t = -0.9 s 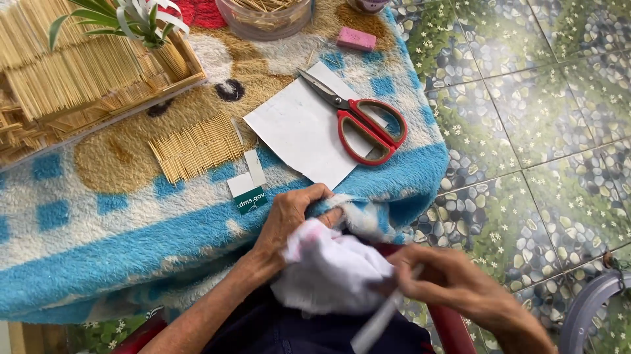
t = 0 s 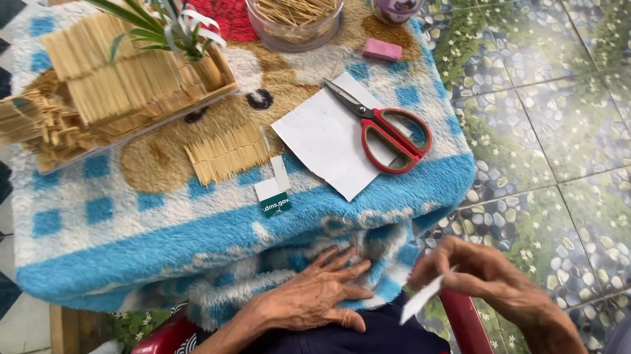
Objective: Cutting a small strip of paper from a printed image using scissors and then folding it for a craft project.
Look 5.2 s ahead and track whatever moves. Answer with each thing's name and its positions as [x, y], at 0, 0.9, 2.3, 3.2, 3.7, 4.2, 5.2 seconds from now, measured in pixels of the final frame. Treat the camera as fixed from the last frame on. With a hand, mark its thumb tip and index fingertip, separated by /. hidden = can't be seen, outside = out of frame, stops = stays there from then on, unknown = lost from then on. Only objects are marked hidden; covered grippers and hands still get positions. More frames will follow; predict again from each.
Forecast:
blue and white printed paper strip: [426, 294] [277, 235] [230, 272] [227, 280] [231, 290] [253, 309] [261, 268]
left hand: [363, 326]/[377, 299] [267, 237]/[266, 224] [234, 297]/[203, 249] [221, 291]/[213, 279] [225, 297]/[215, 302] [255, 310]/[248, 316] [264, 270]/[259, 269]
right hand: [439, 278]/[437, 284] [300, 227]/[309, 217] [253, 281]/[239, 250] [243, 297]/[240, 269] [246, 287]/[247, 278] [256, 313]/[263, 310] [264, 272]/[271, 270]

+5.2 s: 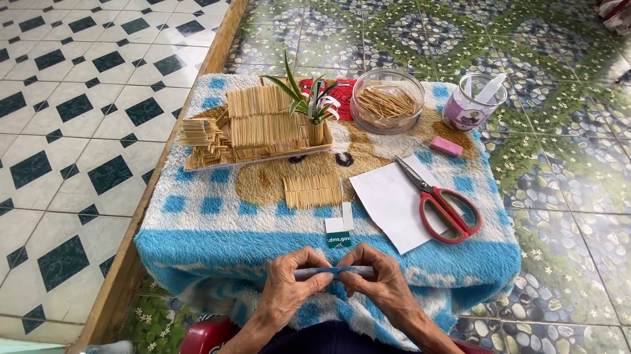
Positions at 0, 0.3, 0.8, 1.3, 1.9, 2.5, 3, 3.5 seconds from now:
blue and white printed paper strip: [334, 270] [334, 269] [336, 264] [335, 261] [334, 254] [330, 249] [317, 234] [259, 118]
left hand: [334, 275]/[330, 273] [332, 273]/[329, 272] [327, 268]/[325, 267] [321, 261]/[324, 257] [312, 255]/[309, 256] [301, 249]/[302, 249] [278, 238]/[280, 233] [233, 118]/[231, 112]
right hand: [338, 272]/[343, 273] [342, 271]/[343, 271] [344, 268]/[348, 267] [347, 263]/[348, 261] [354, 256]/[354, 257] [359, 252]/[359, 252] [366, 237]/[361, 240] [374, 234]/[369, 231]

